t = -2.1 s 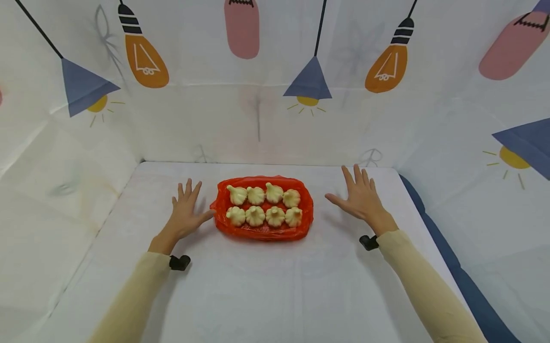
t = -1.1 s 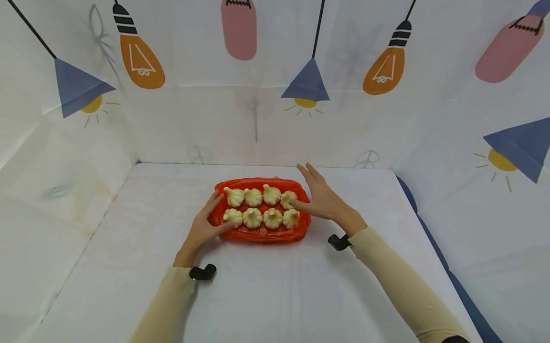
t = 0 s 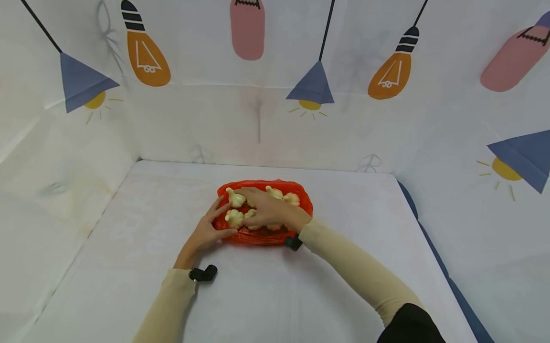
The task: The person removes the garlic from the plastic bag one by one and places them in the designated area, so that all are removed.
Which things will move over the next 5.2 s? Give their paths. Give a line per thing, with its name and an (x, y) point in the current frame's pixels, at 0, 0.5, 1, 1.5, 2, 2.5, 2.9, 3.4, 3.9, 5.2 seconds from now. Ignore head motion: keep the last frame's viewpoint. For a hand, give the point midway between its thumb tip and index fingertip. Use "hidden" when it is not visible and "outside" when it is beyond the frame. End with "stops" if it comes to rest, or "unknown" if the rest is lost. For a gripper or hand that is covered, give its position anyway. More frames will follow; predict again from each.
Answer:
white garlic bulb: (235, 218) (235, 218) (234, 219) (233, 219) (234, 220) (234, 218) (239, 208) (264, 190) (294, 183) (327, 194)
right hand: (236, 207) (229, 216) (226, 214) (226, 220) (229, 223) (230, 218) (240, 206) (266, 190) (299, 183) (332, 193)

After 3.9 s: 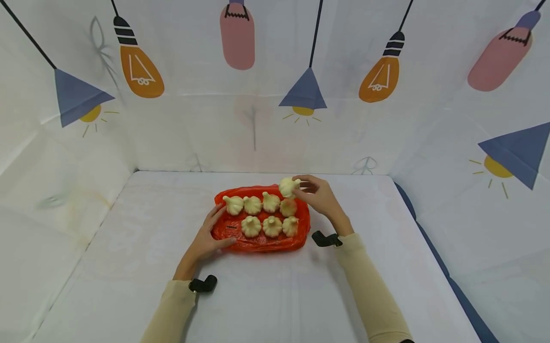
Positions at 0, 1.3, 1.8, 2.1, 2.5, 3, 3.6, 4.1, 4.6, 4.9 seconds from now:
white garlic bulb: (289, 188) (322, 197) (323, 201) (322, 200) stops
right hand: (294, 187) (328, 196) (328, 199) (328, 199) (326, 199) (323, 198) (322, 198) (324, 196) (312, 191) (304, 188)

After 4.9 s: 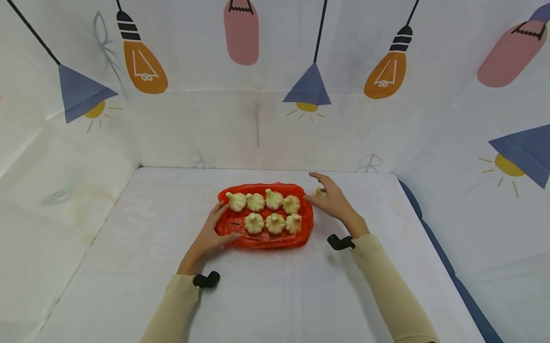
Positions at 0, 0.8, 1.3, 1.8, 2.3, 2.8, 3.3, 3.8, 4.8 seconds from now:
right hand: (308, 186) (287, 188) (281, 192) (278, 192) (276, 193) (274, 197) stops

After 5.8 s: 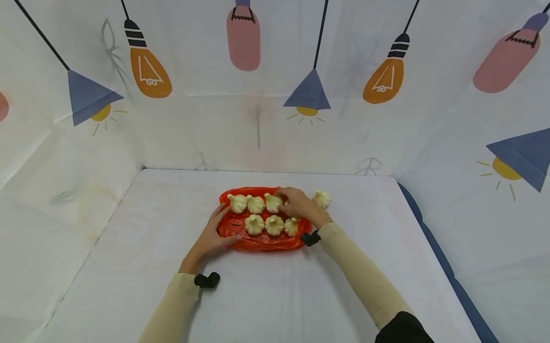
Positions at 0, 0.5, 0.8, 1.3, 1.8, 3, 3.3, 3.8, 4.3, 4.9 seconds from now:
white garlic bulb: (273, 203) (273, 201) (277, 196) (296, 188) (314, 187) (339, 193) (342, 196) (343, 202) stops
right hand: (276, 203) (277, 200) (281, 196) (302, 188) (319, 189) (348, 195) (351, 198) (351, 204) stops

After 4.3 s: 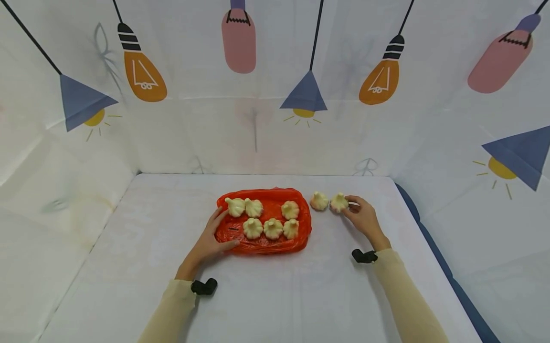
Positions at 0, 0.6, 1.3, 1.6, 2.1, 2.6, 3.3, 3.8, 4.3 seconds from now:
right hand: (347, 205) (345, 204) (347, 203) (346, 199) (337, 190) (318, 186) (281, 188) (263, 191) (247, 195)

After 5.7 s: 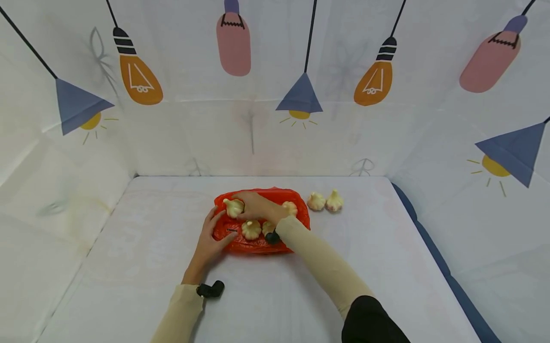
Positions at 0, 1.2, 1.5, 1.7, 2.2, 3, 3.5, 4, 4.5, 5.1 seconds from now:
white garlic bulb: (234, 208) (239, 194) (245, 192) (254, 191) (292, 180) (326, 180) (340, 184) (348, 188) (354, 193) (357, 201)
right hand: (231, 210) (238, 195) (246, 193) (256, 192) (294, 182) (331, 182) (344, 185) (355, 190) (360, 196) (362, 204)

